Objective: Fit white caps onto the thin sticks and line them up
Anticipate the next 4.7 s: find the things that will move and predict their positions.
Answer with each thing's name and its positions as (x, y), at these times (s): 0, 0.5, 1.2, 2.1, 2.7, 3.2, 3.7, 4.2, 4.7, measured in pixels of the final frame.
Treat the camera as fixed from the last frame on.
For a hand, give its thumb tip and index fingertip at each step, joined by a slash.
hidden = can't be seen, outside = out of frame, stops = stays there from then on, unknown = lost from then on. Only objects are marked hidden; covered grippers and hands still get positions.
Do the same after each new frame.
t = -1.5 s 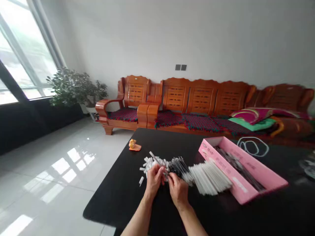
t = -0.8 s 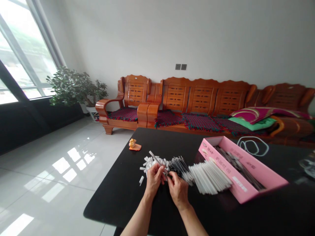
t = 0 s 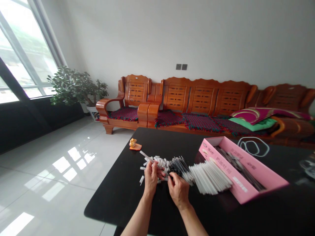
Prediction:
translucent white pen barrel: (150, 160) (146, 160) (139, 160) (159, 163) (167, 183) (165, 178) (164, 179) (172, 188) (168, 168)
left hand: (157, 163)/(158, 164) (153, 162)/(154, 163) (146, 161)/(148, 162) (164, 169)/(165, 169) (158, 165)/(162, 167) (159, 166)/(163, 169) (160, 165)/(163, 169) (152, 157)/(153, 161) (159, 164)/(158, 160)
right hand: (171, 177)/(169, 174) (175, 172)/(176, 170) (182, 180)/(179, 179) (168, 175)/(165, 174) (168, 176)/(163, 183) (165, 176)/(163, 186) (165, 177)/(161, 186) (173, 191)/(171, 195) (173, 167)/(172, 167)

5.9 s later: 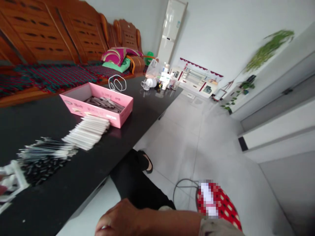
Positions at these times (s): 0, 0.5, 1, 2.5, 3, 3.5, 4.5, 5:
translucent white pen barrel: (19, 174) (19, 174) (19, 174) (19, 174) (19, 174) outside outside (34, 143)
right hand: outside outside outside (46, 173)/(48, 166) (52, 167)/(51, 163) (59, 159)/(51, 155) (60, 157)/(40, 161) (21, 145)/(25, 147)

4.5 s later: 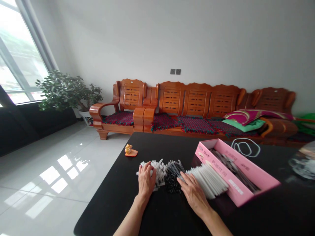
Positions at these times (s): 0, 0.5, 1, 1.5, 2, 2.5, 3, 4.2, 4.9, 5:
translucent white pen barrel: (155, 167) (184, 167) (190, 160) (189, 164) (187, 166) (184, 164) (190, 163) (183, 162) stops
left hand: (154, 169)/(155, 170) (172, 168)/(174, 167) (174, 166)/(177, 164) (181, 173)/(179, 172) (176, 173)/(177, 171) (174, 169)/(175, 163) (170, 163)/(173, 163) (171, 161)/(174, 156) (161, 157)/(162, 155) (162, 159)/(164, 159)
right hand: (184, 185)/(176, 177) (181, 165)/(178, 165) (188, 160)/(185, 159) (186, 164)/(184, 163) (184, 164)/(181, 163) (186, 163)/(183, 162) (191, 161)/(187, 160) (181, 162)/(177, 163) (186, 162)/(183, 160) (185, 162)/(182, 160)

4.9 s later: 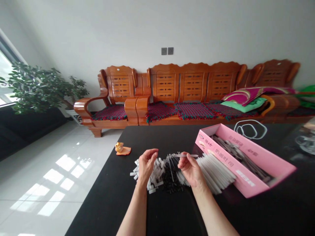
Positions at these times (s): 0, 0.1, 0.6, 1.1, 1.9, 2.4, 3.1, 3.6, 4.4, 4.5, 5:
left hand: (157, 153)/(158, 151) (159, 156)/(161, 154) (168, 166)/(168, 166) (166, 158)/(166, 159) (164, 156)/(165, 156) (166, 157)/(167, 156) (167, 158)/(167, 155) (168, 158)/(167, 155) (169, 159)/(169, 159) stops
right hand: (186, 155)/(182, 154) (185, 156)/(181, 154) (184, 156)/(180, 155) (183, 156)/(179, 155) (181, 157)/(177, 156) stops

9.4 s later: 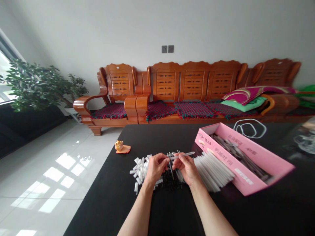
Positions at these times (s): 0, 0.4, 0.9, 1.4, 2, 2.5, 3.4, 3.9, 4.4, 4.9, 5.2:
translucent white pen barrel: (182, 155) (183, 156) (181, 158) (181, 159) (180, 160) (179, 160) (168, 161) stops
left hand: (170, 158)/(169, 162) (171, 160)/(170, 163) (152, 151)/(153, 150) (160, 161)/(159, 157) (159, 160)/(160, 157) (160, 159)/(161, 158) (156, 150)/(155, 148) (159, 152)/(160, 149) (161, 152)/(162, 150) (162, 153)/(163, 150) (163, 153)/(165, 150)
right hand: (180, 155)/(176, 155) (181, 154)/(177, 155) (181, 154)/(180, 163) (181, 155)/(180, 165) (178, 157)/(177, 165) (178, 157)/(176, 164) (170, 164)/(166, 166) (169, 163)/(168, 168) (170, 163)/(168, 169) (172, 162)/(170, 169) (174, 162)/(171, 169)

